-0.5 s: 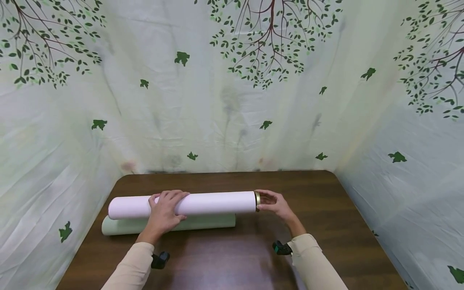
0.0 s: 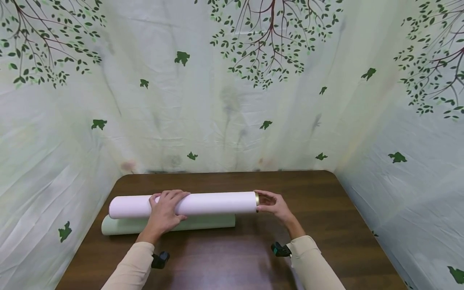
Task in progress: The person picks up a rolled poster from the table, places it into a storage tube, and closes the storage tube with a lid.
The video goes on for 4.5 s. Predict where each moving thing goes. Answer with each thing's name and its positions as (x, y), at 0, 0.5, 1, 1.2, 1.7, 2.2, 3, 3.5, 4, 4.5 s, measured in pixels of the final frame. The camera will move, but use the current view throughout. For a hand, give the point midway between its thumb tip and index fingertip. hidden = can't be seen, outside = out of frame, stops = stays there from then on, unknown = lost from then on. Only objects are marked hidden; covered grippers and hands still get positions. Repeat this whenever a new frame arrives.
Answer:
white storage tube: (183, 205) (185, 203) (185, 206) (185, 206) (185, 206) (185, 210) (180, 220) (180, 228) (179, 238) hidden
left hand: (182, 205) (184, 204) (183, 207) (184, 207) (185, 207) (185, 211) (182, 220) (183, 228) (182, 237) unknown
right hand: (249, 199) (250, 198) (249, 201) (250, 203) (250, 204) (250, 208) (239, 219) (232, 228) (230, 234) unknown

